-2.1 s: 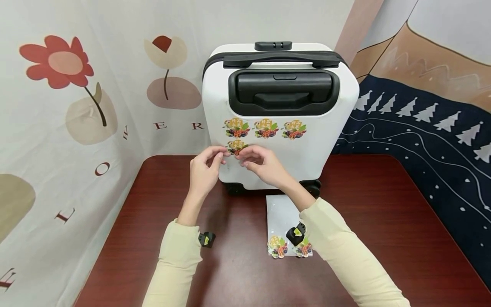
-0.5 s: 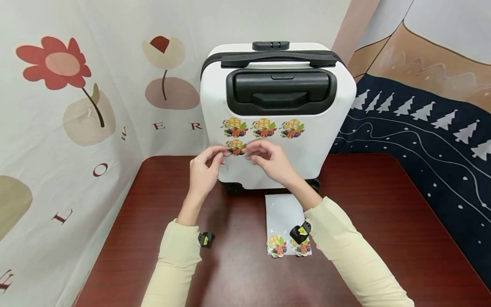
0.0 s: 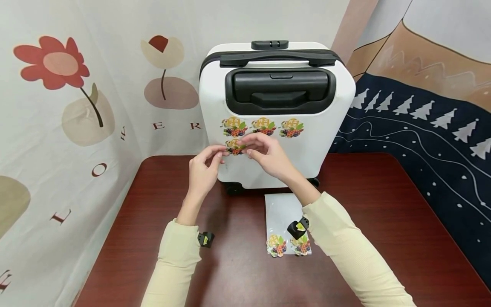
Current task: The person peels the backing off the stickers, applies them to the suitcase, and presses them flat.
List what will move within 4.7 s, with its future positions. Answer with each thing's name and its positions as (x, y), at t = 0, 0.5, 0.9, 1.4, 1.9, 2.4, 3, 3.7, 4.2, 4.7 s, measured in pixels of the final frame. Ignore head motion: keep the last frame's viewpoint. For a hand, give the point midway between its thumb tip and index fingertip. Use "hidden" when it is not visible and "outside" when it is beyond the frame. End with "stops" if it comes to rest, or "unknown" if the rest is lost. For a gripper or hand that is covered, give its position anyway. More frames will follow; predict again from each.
left hand: (217, 150) (218, 150) (217, 150) (218, 152) (225, 163) (227, 174) (236, 189) (245, 206) (254, 216) (257, 222)
right hand: (237, 147) (235, 150) (235, 151) (248, 156) (263, 166) (268, 177) (280, 191) (296, 207) (302, 218) (303, 222)

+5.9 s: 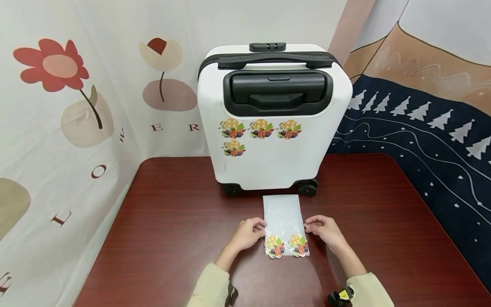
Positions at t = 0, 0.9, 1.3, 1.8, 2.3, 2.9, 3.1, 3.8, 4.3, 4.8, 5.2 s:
translucent white sticker backing sheet: (285, 224) (284, 222) (283, 221) (285, 218) (285, 219) (284, 217) stops
colorful fruit sticker: (275, 246) (272, 244) (271, 239) (272, 237) (271, 234) (270, 232) (271, 233) (274, 234) stops
left hand: (259, 231) (258, 228) (257, 222) (257, 217) (258, 220) (258, 220) (258, 219) (261, 220) stops
right hand: (300, 225) (299, 226) (299, 223) (300, 220) (300, 219) (302, 215) (302, 212) (280, 224) (275, 229) stops

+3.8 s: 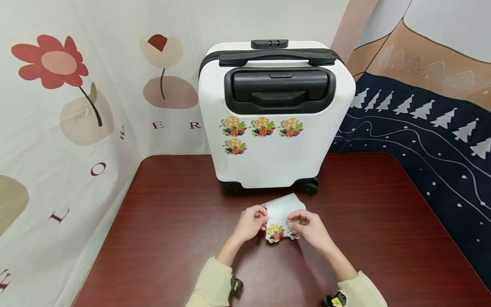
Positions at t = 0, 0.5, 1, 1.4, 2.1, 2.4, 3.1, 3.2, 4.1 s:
colorful fruit sticker: (275, 233) (275, 233) (275, 234) (276, 235) (282, 230) (283, 229) (280, 223) (280, 222) (274, 218)

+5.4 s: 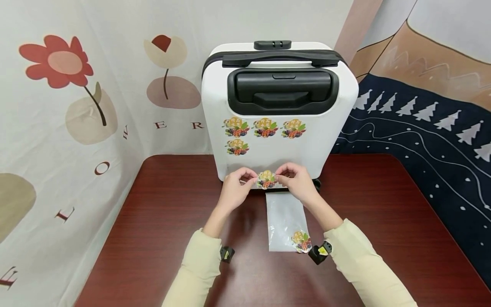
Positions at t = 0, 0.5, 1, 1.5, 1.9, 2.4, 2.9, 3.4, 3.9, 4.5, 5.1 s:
colorful fruit sticker: (266, 179) (264, 165) (264, 157) (264, 153) (264, 151) (265, 149) stops
left hand: (250, 178) (248, 164) (248, 156) (249, 151) (251, 150) (251, 149) (250, 147) (250, 147) (249, 147) (242, 148) (243, 150)
right hand: (268, 176) (267, 163) (267, 155) (265, 152) (263, 150) (263, 149) (263, 147) (263, 145) (263, 145) (268, 147) (274, 149)

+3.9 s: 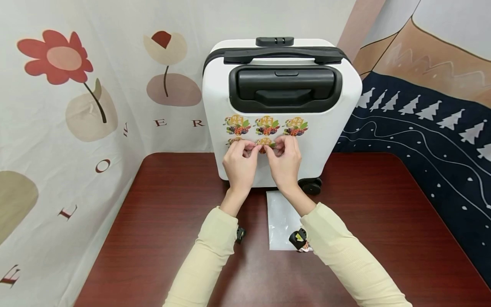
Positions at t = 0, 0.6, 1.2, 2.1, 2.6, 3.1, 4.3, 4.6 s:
right hand: (264, 144) (269, 145) (275, 147) (255, 143) (257, 157) (257, 151) (264, 146) (267, 145)

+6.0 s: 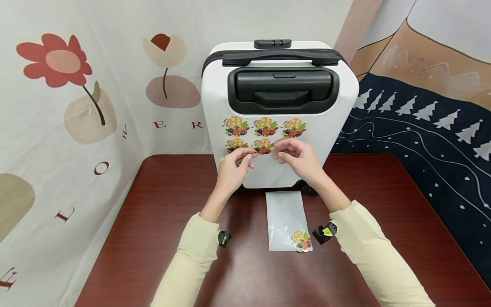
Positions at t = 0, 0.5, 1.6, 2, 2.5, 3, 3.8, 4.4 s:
left hand: (247, 153) (247, 157) (251, 188) (252, 202) (256, 212) (257, 217) stops
right hand: (269, 151) (270, 154) (289, 186) (297, 202) (303, 212) stops

